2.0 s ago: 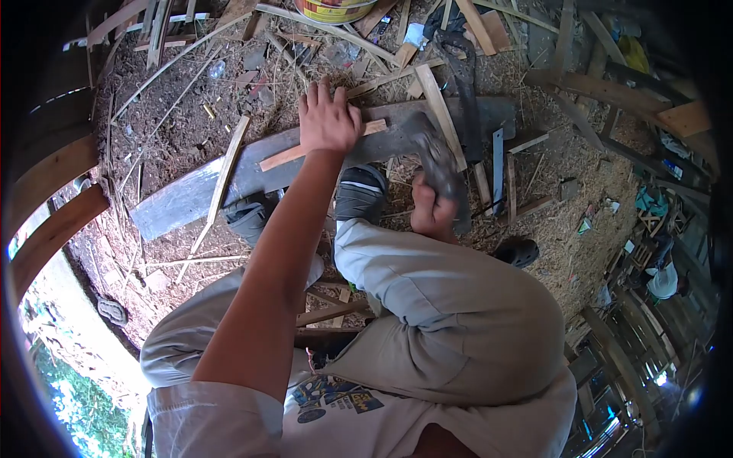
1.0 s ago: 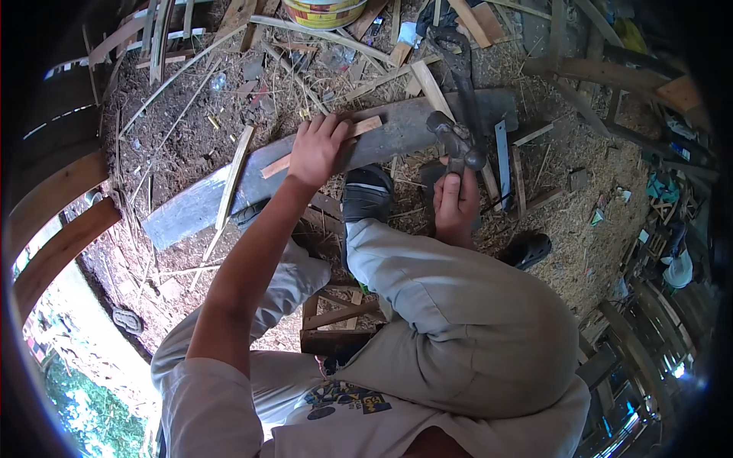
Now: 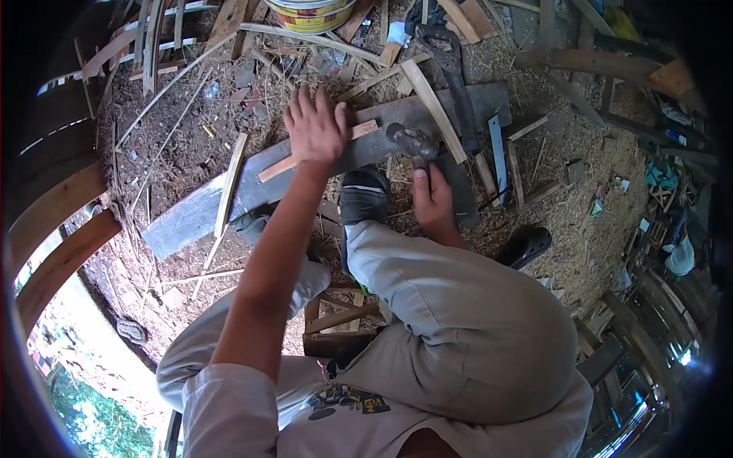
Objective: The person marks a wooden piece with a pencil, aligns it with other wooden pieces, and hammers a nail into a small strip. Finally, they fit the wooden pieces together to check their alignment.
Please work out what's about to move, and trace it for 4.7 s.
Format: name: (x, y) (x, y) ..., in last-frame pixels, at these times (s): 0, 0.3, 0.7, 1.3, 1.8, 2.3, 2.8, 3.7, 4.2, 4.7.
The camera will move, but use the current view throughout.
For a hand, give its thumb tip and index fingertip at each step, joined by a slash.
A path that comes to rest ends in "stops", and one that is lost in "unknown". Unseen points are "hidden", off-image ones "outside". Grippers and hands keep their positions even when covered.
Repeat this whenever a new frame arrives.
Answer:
ball-peen hammer: (420, 160) (424, 149) (409, 154) (441, 149) (438, 143) (415, 147) (397, 143) (442, 139) (443, 127) (449, 137)
reddish-brown layered wooden piece: (318, 150) (317, 149) (317, 150) (328, 144) (336, 124) (324, 151) (324, 148) (349, 134) (375, 149) (346, 149)
left hand: (339, 100)/(321, 81) (337, 105)/(327, 78) (334, 106)/(323, 84) (347, 114)/(340, 110) (351, 116)/(348, 98) (347, 106)/(334, 81) (342, 108)/(330, 85) (355, 118)/(360, 117) (379, 148)/(382, 134) (376, 150)/(379, 126)
right hand: (418, 169)/(412, 172) (413, 160)/(408, 159) (403, 162)/(406, 157) (440, 156)/(426, 167) (439, 149)/(424, 161) (416, 155)/(411, 164) (398, 148)/(405, 149) (430, 145)/(426, 158) (408, 138)/(420, 133) (422, 143)/(429, 150)

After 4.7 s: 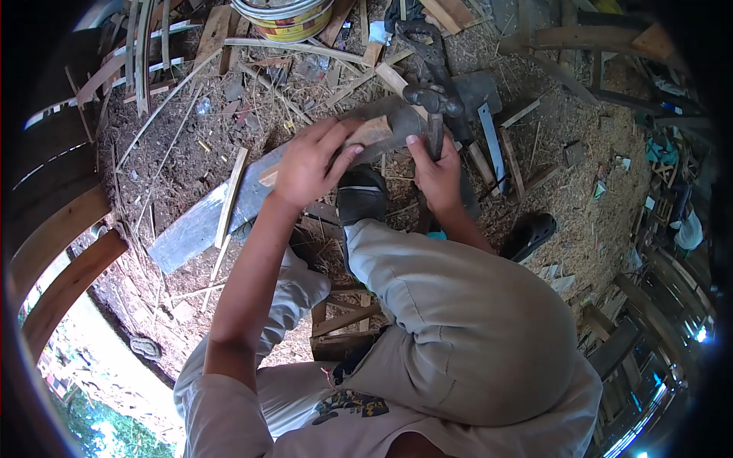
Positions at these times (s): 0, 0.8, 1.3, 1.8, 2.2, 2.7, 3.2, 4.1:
ball-peen hammer: (435, 128) (428, 137) (425, 122) (435, 127) (410, 128) (416, 133) (406, 136) (412, 133)
reddish-brown layered wooden piece: (332, 149) (310, 144) (310, 143) (331, 135) (328, 143) (327, 144) (322, 157) (325, 155)
left hand: (361, 147)/(362, 124) (324, 102)/(313, 84) (326, 100)/(313, 92) (335, 120)/(328, 122) (333, 130)/(328, 128) (336, 133)/(332, 124) (334, 123)/(328, 135) (340, 118)/(329, 132)
right hand: (409, 136)/(417, 143) (416, 149)/(407, 148) (424, 131)/(412, 142) (436, 133)/(418, 146) (402, 136)/(401, 151) (407, 145)/(402, 154) (399, 144)/(396, 149) (410, 141)/(400, 147)

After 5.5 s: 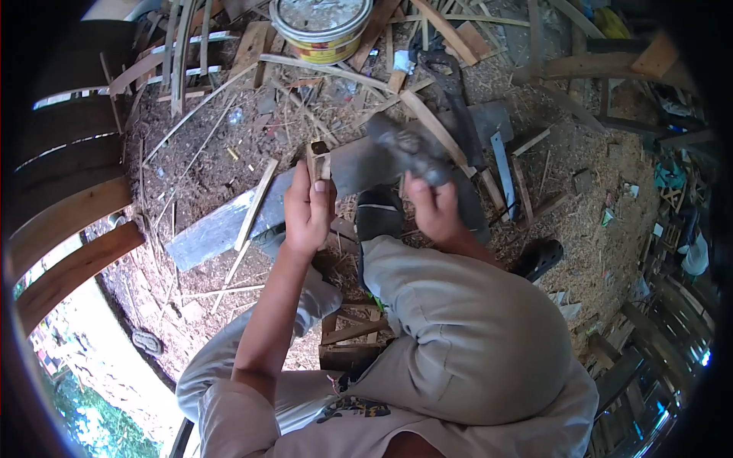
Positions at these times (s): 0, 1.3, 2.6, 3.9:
ball-peen hammer: (419, 163) (400, 139) hidden hidden
reddish-brown layered wooden piece: (320, 175) (324, 177) hidden outside
left hand: (320, 175)/(326, 171) (263, 187)/(249, 171) unknown
right hand: (407, 178)/(403, 170) (325, 187)/(330, 191) unknown

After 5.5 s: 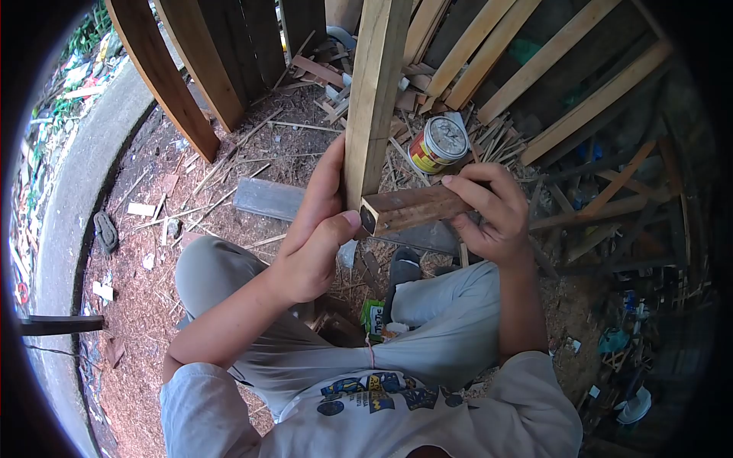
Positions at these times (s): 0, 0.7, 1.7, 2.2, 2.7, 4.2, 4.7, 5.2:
reddish-brown layered wooden piece: (418, 207) (418, 208) (413, 213) (411, 197) (414, 181) (428, 195) (414, 209) (405, 197)
pale wooden stick: (373, 103) (368, 104) (361, 101) (358, 99) (384, 157) (359, 212) (356, 209) (353, 208)
right hand: (451, 214)/(448, 178) (449, 215)/(446, 181) (448, 214)/(443, 184) (446, 206)/(440, 176) (436, 186)/(428, 171) (430, 199)/(427, 189) (405, 216)/(398, 213) (402, 210)/(391, 208)

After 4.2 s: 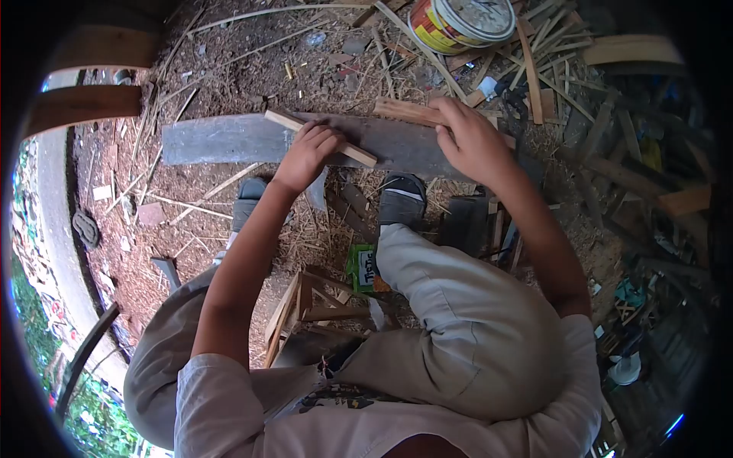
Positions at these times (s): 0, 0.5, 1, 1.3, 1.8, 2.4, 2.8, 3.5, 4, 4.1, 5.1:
reddish-brown layered wooden piece: (435, 117) (412, 132) (398, 106) (395, 103) (382, 104) (389, 101) (388, 103) (409, 110) (434, 110) (424, 105) (417, 95)
pale wooden stick: (321, 137) (313, 134) (310, 132) (309, 132) (308, 133) (319, 139) (323, 131) (353, 158) (377, 151) (376, 152) (373, 159)
left hand: (330, 148)/(343, 138) (341, 153)/(344, 141) (348, 156)/(348, 139) (349, 154)/(347, 137) (347, 158)/(343, 139) (358, 150)/(355, 134) (340, 128)/(348, 107) (375, 159)/(375, 146) (403, 135)/(403, 127) (404, 130)/(403, 121) (408, 156)/(409, 144)
right hand: (440, 123)/(435, 103) (397, 143)/(384, 137) (393, 129)/(372, 126) (376, 138)/(371, 126) (362, 135)/(369, 122) (377, 132)/(373, 109) (380, 130)/(371, 109) (410, 136)/(428, 118) (430, 160)/(440, 142) (431, 155)/(442, 139) (425, 149)/(436, 136)

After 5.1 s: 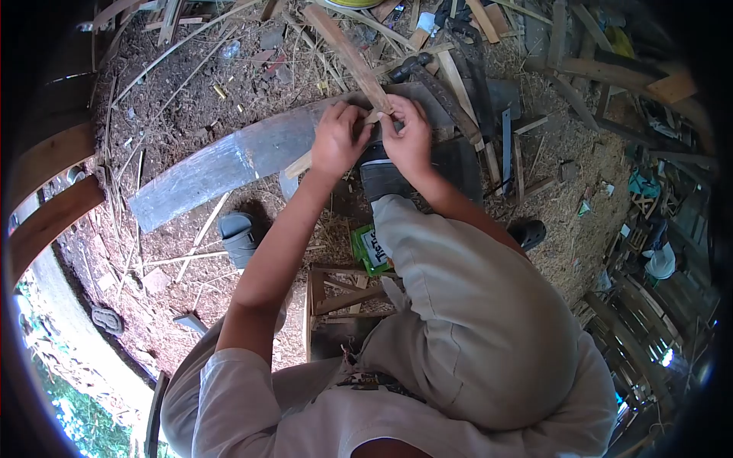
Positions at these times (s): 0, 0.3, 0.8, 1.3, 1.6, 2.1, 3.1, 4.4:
left hand: (367, 125)/(363, 112) (366, 120)/(362, 107) (374, 94)/(345, 77) (371, 91)/(345, 76) (378, 99)/(355, 82) (373, 96)/(350, 80) (372, 94)/(346, 76) (375, 97)/(353, 81)
right hand: (382, 111)/(388, 94) (383, 115)/(388, 100) (378, 116)/(385, 99) (384, 116)/(382, 94) (392, 116)/(388, 100) (383, 120)/(385, 100) (381, 119)/(383, 101) (397, 125)/(401, 106)

